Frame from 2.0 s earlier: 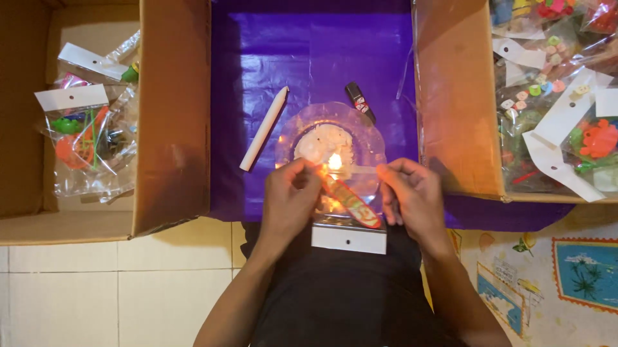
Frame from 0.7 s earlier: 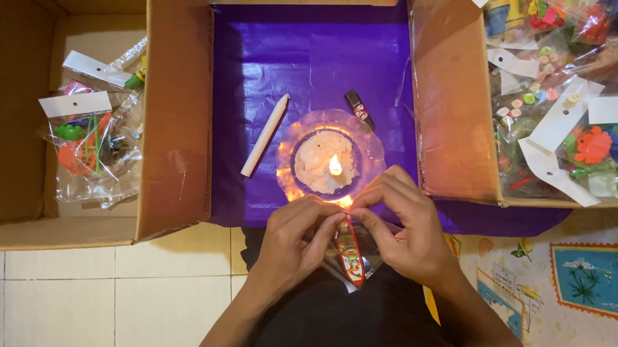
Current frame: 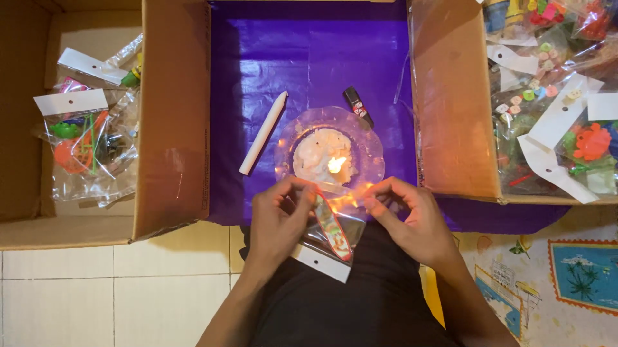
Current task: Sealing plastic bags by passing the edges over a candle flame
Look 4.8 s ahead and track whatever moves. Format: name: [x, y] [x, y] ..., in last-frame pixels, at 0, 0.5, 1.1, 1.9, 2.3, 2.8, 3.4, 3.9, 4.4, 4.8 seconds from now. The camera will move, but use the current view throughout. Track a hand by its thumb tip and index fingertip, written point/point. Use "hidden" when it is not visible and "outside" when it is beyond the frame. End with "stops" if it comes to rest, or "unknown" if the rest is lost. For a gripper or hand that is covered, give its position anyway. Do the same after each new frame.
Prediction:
clear plastic bag with red toy board and white header: [331, 229] [340, 217] [341, 215] [344, 211] [329, 226] [338, 225] [369, 212] [354, 205] [345, 210] [328, 220]
left hand: [315, 189]/[320, 196] [315, 184]/[319, 190] [313, 181]/[317, 189] [313, 179]/[316, 187] [300, 199]/[302, 196] [336, 224]/[335, 228] [341, 208]/[342, 212] [316, 195]/[318, 208] [310, 186]/[307, 195] [315, 176]/[312, 182]
right hand: [368, 199]/[366, 201] [373, 178]/[369, 187] [369, 176]/[366, 184] [373, 171]/[369, 182] [359, 193]/[355, 208] [344, 230]/[349, 219] [375, 176]/[370, 186] [358, 171]/[355, 173] [358, 171]/[359, 176] [363, 193]/[356, 203]

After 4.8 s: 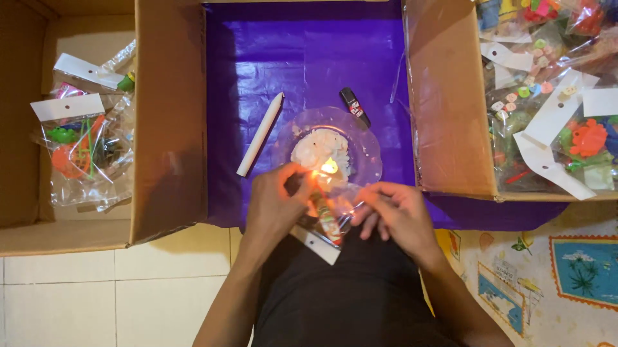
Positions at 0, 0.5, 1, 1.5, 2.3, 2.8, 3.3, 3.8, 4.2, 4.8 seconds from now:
clear plastic bag with red toy board and white header: [327, 219] [317, 215] [323, 217] [327, 215] [334, 213] [346, 211] [345, 227] [359, 230] stops
left hand: [313, 176]/[310, 182] [299, 179]/[303, 179] [310, 183]/[310, 180] [310, 181]/[308, 179] [312, 181]/[310, 183] [320, 186]/[314, 188] [330, 214]/[322, 183] [348, 217]/[347, 197] [345, 212]/[344, 205] [338, 219]/[342, 203]
right hand: [362, 192]/[355, 202] [353, 188]/[345, 197] [365, 195]/[355, 202] [365, 187]/[355, 195] [369, 181]/[362, 188] [378, 172]/[370, 183] [368, 189]/[360, 192] [369, 190]/[360, 205] [360, 191]/[358, 199] [359, 196]/[358, 199]

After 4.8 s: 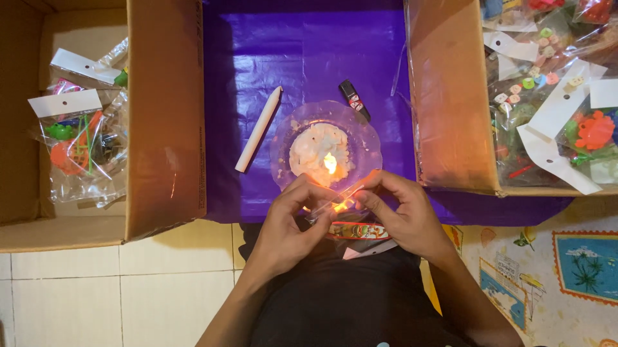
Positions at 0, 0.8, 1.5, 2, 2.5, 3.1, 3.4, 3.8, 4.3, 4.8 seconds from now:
clear plastic bag with red toy board and white header: [357, 226] [366, 201] [356, 190] [352, 196] [348, 202] [351, 225] [348, 230] [346, 233] [344, 234] [341, 222]
left hand: [334, 216]/[339, 200] [340, 199]/[348, 206] [323, 186]/[329, 199] [319, 195]/[327, 208] [316, 203]/[322, 222] [327, 221]/[324, 220] [340, 204]/[341, 195] [336, 212]/[336, 200] [334, 204]/[335, 203] [322, 189]/[320, 190]
right hand: [356, 192]/[355, 195] [367, 164]/[365, 167] [352, 151]/[351, 156] [348, 157]/[346, 162] [342, 164]/[341, 169] [349, 193]/[352, 199] [348, 203]/[345, 202] [344, 204]/[341, 204] [338, 211]/[335, 213] [346, 195]/[345, 197]

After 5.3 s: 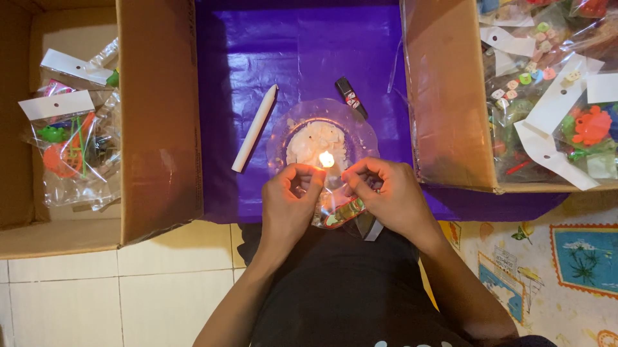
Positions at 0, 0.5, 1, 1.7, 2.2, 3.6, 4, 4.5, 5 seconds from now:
clear plastic bag with red toy board and white header: [344, 207] [341, 214] [344, 207] [351, 227] [361, 223] [329, 237] [331, 244] [334, 246] [334, 252]
left hand: [322, 173]/[320, 178] [319, 182]/[318, 185] [324, 185]/[328, 190] [335, 204]/[337, 204] [343, 216]/[340, 205] [334, 210]/[334, 205] [335, 202]/[344, 200] [336, 211]/[347, 211] [345, 216]/[348, 214]
right hand: [347, 175]/[345, 183] [347, 189]/[342, 191] [347, 176]/[343, 179] [341, 191]/[337, 178] [356, 188]/[356, 188] [352, 209]/[351, 196] [359, 207]/[359, 195] [361, 209]/[361, 198] [354, 228]/[348, 205]

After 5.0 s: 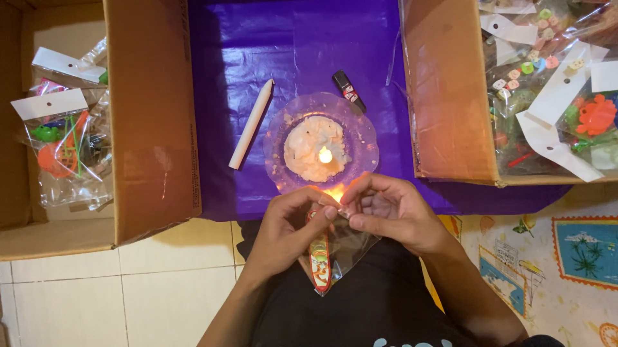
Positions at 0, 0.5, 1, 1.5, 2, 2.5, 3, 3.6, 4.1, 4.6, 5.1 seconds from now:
clear plastic bag with red toy board and white header: [329, 249] [329, 253] [331, 254] [331, 255] [330, 255] [332, 256] [327, 251] [326, 245] [326, 249] [318, 248] [297, 224]
left hand: [340, 212]/[343, 210] [338, 211]/[335, 218] [336, 211]/[329, 225] [336, 213]/[332, 227] [336, 213]/[333, 227] [339, 214]/[326, 234] [327, 210]/[336, 209] [323, 205]/[328, 203] [329, 205]/[325, 216] [318, 205]/[317, 211] [281, 187]/[290, 194]
right hand: [350, 224]/[343, 201] [339, 220]/[341, 210] [342, 218]/[349, 213] [342, 215]/[346, 219] [344, 216]/[346, 218] [342, 213]/[347, 217] [348, 212]/[345, 206] [370, 204]/[354, 199] [346, 220]/[335, 207] [354, 216]/[345, 212] [352, 207]/[348, 183]

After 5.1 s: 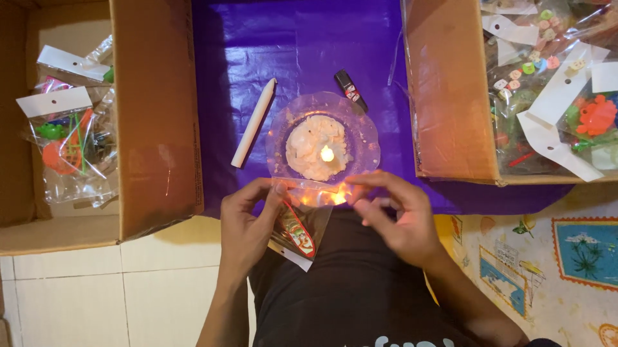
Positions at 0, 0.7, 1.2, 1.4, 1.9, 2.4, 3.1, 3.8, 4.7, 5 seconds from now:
clear plastic bag with red toy board and white header: [299, 222] [297, 223] [322, 219] [325, 219] [331, 212] [330, 222] [335, 226] [335, 213] [330, 228] [323, 218]
left hand: [284, 185]/[293, 191] [284, 195]/[291, 192] [297, 191]/[302, 185] [301, 191]/[303, 182] [301, 184]/[303, 183] [307, 190]/[310, 187] [315, 199]/[312, 187] [307, 210]/[307, 199] [308, 207]/[308, 202] [296, 199]/[293, 192]
right hand: [354, 205]/[350, 181] [334, 201]/[326, 202] [352, 176]/[346, 182] [355, 178]/[347, 180] [332, 211]/[334, 197] [353, 188]/[351, 187] [345, 202]/[344, 183] [348, 203]/[348, 190] [329, 223]/[322, 204] [352, 197]/[346, 185]

